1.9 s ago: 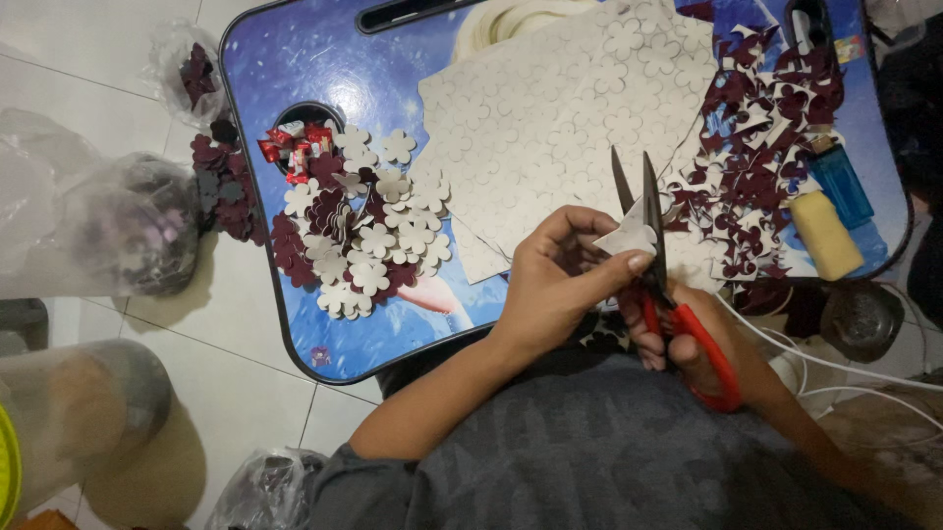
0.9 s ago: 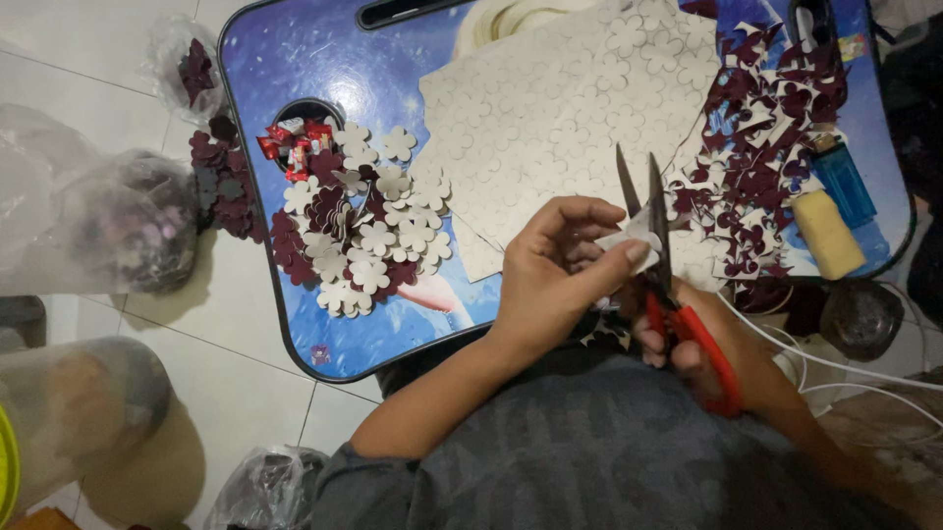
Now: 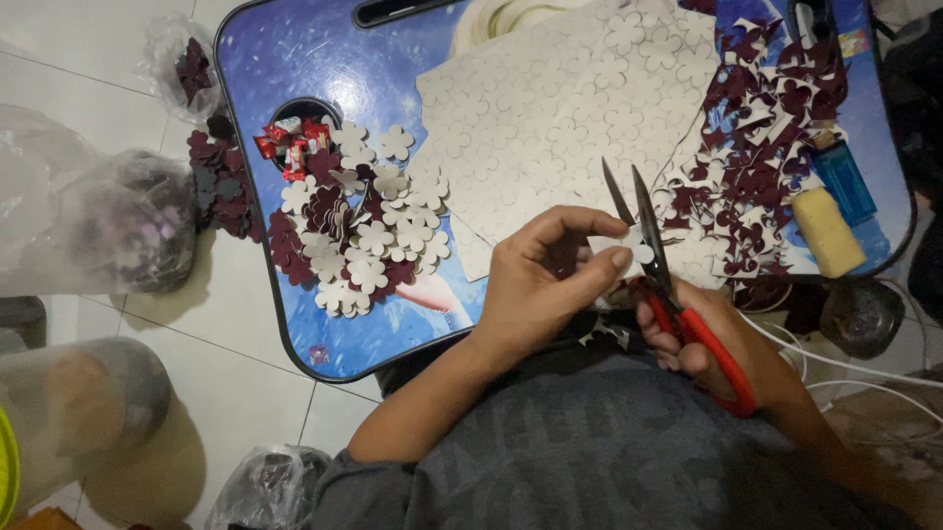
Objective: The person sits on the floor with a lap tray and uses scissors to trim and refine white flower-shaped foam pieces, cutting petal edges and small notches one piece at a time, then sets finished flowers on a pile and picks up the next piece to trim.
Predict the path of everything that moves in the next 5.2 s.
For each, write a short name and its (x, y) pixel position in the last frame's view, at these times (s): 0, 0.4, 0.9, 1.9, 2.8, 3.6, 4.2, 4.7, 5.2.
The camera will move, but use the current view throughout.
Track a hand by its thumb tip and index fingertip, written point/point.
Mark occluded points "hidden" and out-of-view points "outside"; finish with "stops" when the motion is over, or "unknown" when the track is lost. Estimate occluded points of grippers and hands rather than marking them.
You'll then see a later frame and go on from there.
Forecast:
small white foam flower piece: (623, 250) (611, 244) (591, 230) (607, 231) (595, 218) (608, 229) (605, 226) (613, 232) (629, 236)
left hand: (622, 256)/(622, 228) (606, 248)/(599, 207) (584, 229)/(570, 188) (609, 243)/(579, 173) (584, 231)/(540, 165) (597, 248)/(562, 171) (584, 234)/(549, 159) (603, 241)/(580, 181) (634, 257)/(616, 198)
right hand: (699, 350)/(649, 325) (694, 349)/(651, 327) (682, 356)/(657, 336) (695, 352)/(644, 325) (673, 349)/(655, 331) (686, 360)/(652, 334) (670, 365)/(661, 342) (681, 351)/(644, 325) (683, 349)/(644, 320)

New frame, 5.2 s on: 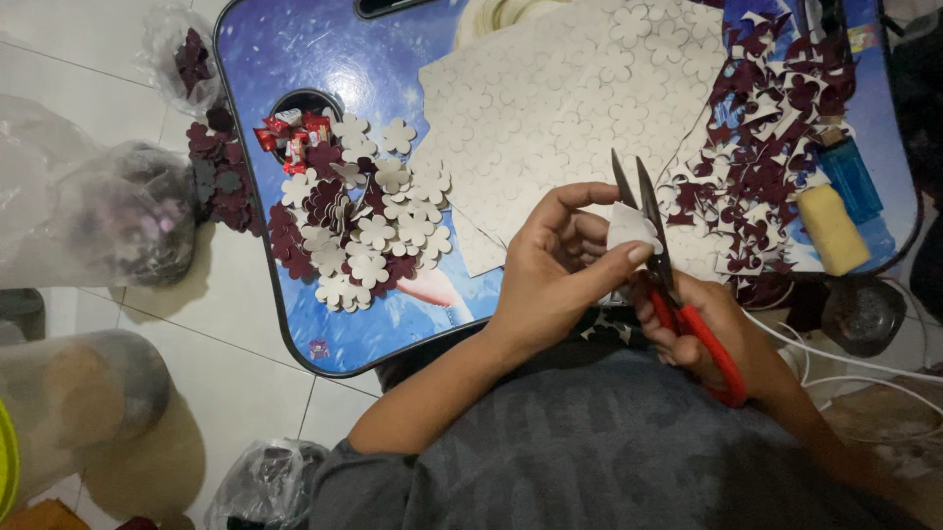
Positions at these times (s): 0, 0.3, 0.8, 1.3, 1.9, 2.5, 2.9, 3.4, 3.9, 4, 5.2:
red-handled scissors: (659, 268) (655, 265) (659, 265) (637, 273) (660, 277) (656, 286) (653, 278) (647, 277) (652, 267) (659, 274) (644, 274)
small white foam flower piece: (632, 233) (624, 231) (597, 218) (566, 192) (616, 248) (621, 257) (617, 255) (600, 243) (611, 233) (618, 243) (598, 227)
left hand: (637, 254)/(619, 194) (632, 248)/(614, 191) (605, 227)/(606, 204) (561, 202)/(567, 174) (608, 249)/(575, 171) (615, 256)/(587, 174) (613, 253)/(581, 173) (591, 238)/(556, 158) (609, 241)/(568, 161) (618, 250)/(583, 169) (586, 229)/(532, 153)
right hand: (685, 346)/(645, 317) (668, 345)/(649, 317) (676, 328)/(648, 316) (643, 355)/(645, 321) (693, 356)/(627, 305) (697, 365)/(630, 311) (686, 355)/(645, 322) (685, 359)/(653, 331) (678, 352)/(638, 312) (694, 352)/(638, 306) (667, 357)/(655, 329)

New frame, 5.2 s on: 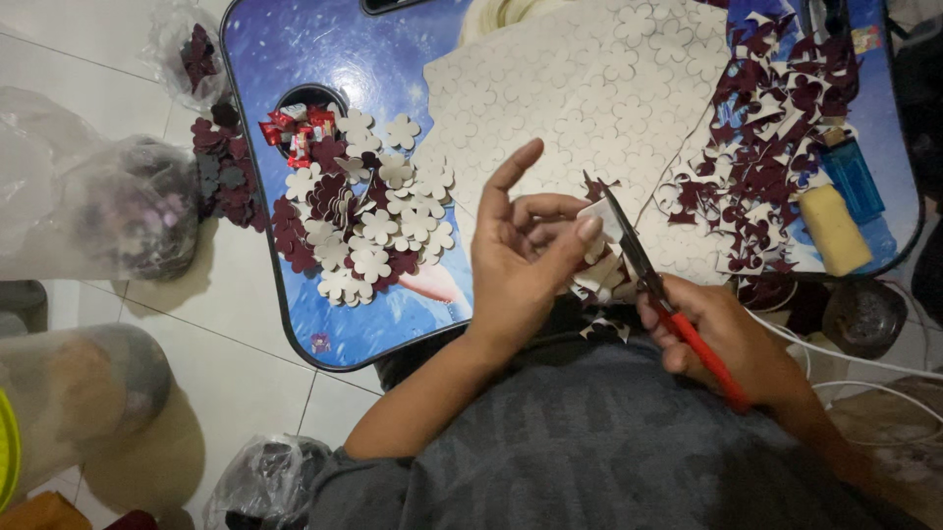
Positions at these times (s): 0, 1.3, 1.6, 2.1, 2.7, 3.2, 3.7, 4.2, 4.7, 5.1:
red-handled scissors: (645, 274) (646, 276) (646, 278) (652, 271) (659, 266) (659, 267) (666, 278) (666, 284) (656, 279) (653, 274)
small white foam flower piece: (600, 225) (606, 225) (605, 224) (620, 229) (634, 230) (638, 233) (647, 250) (644, 259) (626, 255) (619, 250)
left hand: (588, 228)/(535, 151) (597, 234)/(544, 144) (595, 231)/(553, 148) (614, 244)/(589, 176) (627, 252)/(614, 197) (635, 254)/(626, 210) (637, 256)/(632, 223) (636, 264)/(621, 212) (613, 256)/(594, 202) (604, 248)/(581, 190)
right hand: (668, 357)/(655, 329) (683, 358)/(657, 337) (672, 358)/(666, 340) (682, 353)/(647, 320) (686, 349)/(646, 317) (685, 347)/(644, 317) (706, 351)/(641, 312) (710, 358)/(639, 320) (689, 355)/(655, 330) (693, 356)/(659, 331)

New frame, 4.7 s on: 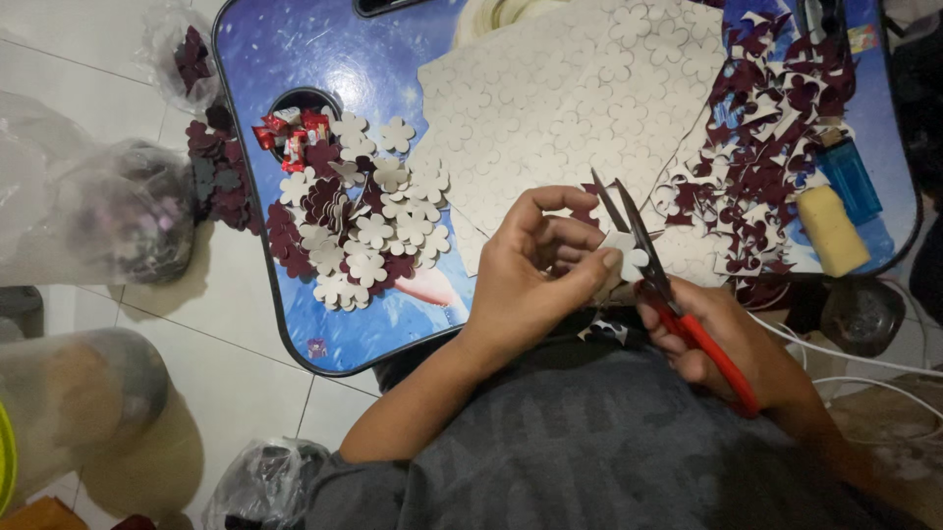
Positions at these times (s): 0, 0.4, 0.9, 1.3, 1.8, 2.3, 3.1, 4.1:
small white foam flower piece: (623, 256) (616, 252) (598, 244) (593, 237) (612, 248) (600, 239) (611, 240) (595, 231)
left hand: (610, 257)/(590, 203) (601, 249)/(578, 192) (588, 240)/(560, 179) (582, 223)/(546, 167) (620, 253)/(592, 186) (602, 245)/(564, 164) (613, 249)/(581, 174) (581, 235)/(533, 156)
right hand: (687, 357)/(653, 331) (691, 357)/(657, 332) (680, 364)/(665, 341) (669, 360)/(665, 339) (681, 364)/(650, 326) (688, 361)/(657, 333) (685, 359)/(644, 323) (662, 366)/(666, 343)

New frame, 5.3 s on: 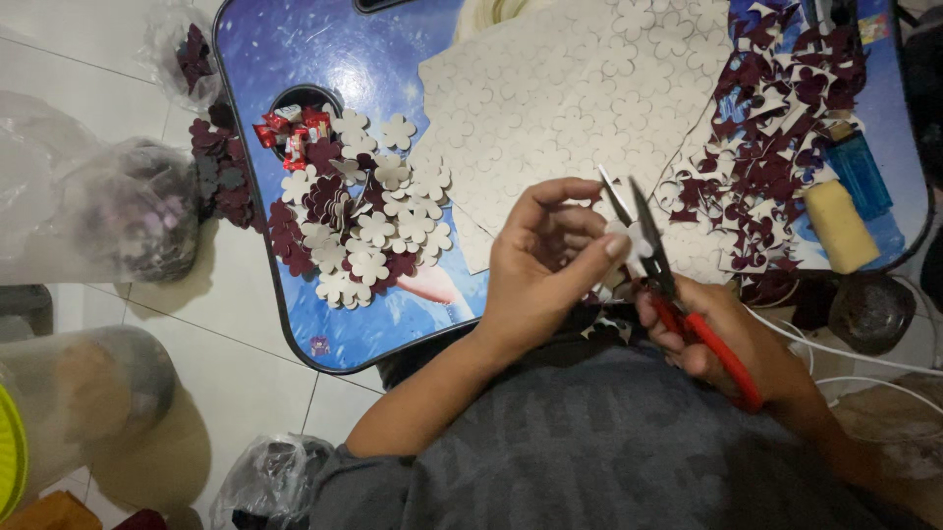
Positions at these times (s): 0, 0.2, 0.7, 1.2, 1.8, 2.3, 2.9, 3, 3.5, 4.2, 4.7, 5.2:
red-handled scissors: (659, 275) (663, 274) (658, 270) (666, 284) (656, 278) (652, 278) (659, 274) (671, 261) (685, 252) (672, 259) (656, 264) (645, 275)
small white foam flower piece: (626, 243) (635, 245) (633, 242) (645, 261) (628, 258) (609, 254) (591, 238) (590, 231) (451, 193) hidden hidden hidden
large white foam sheet with flower outlines: (594, 131) (594, 131) (594, 131) (594, 131) (594, 131) (594, 131) (594, 131) (594, 131) (594, 131) (595, 141) (590, 147) (663, 71)
left hand: (614, 247)/(595, 190) (630, 258)/(611, 196) (633, 257)/(614, 195) (635, 264)/(603, 188) (614, 253)/(579, 168) (597, 244)/(545, 149) (578, 230)/(529, 148) (570, 221)/(520, 146) (434, 188)/(385, 138) (557, 231)/(527, 187) (548, 233)/(522, 194) (535, 127)/(484, 44)
right hand: (702, 353)/(650, 323) (699, 355)/(649, 323) (677, 345)/(657, 322) (710, 360)/(632, 297) (693, 357)/(654, 329) (679, 363)/(663, 333) (669, 349)/(672, 331) (681, 330)/(670, 321) (715, 302)/(668, 310) (691, 311)/(658, 311) (660, 317)/(651, 318) (649, 352)/(639, 323)

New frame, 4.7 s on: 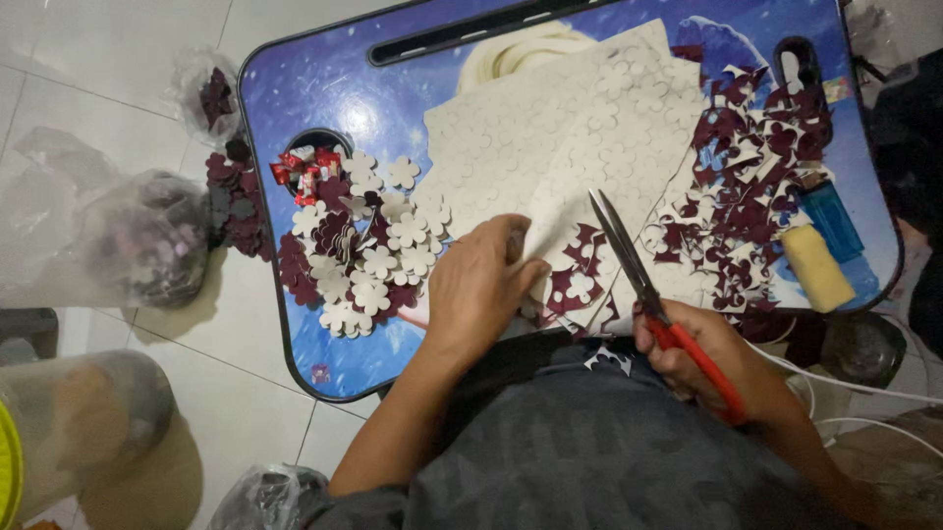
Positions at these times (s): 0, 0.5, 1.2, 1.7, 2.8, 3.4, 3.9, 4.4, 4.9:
red-handled scissors: (648, 299) (638, 310) (647, 325) (639, 302) (640, 307) (632, 305) (627, 303) (638, 297) (635, 294)
large white foam sheet with flower outlines: (582, 188) (643, 127) (570, 143) (598, 163) (594, 159) (591, 158) (589, 159) (622, 197) (623, 195)
left hand: (544, 266)/(519, 230) (530, 170)/(484, 96) (534, 206)/(467, 125) (575, 234)/(555, 166) (569, 232)/(548, 166) (569, 228)/(545, 164) (566, 219)/(547, 162) (594, 255)/(583, 180) (593, 250)/(580, 180)
right hand: (652, 351)/(645, 351) (642, 386)/(633, 356) (665, 393)/(658, 366) (639, 365)/(626, 345) (632, 373)/(644, 366) (621, 364)/(637, 367) (628, 351)/(625, 362) (648, 349)/(620, 350) (627, 346)/(621, 354)

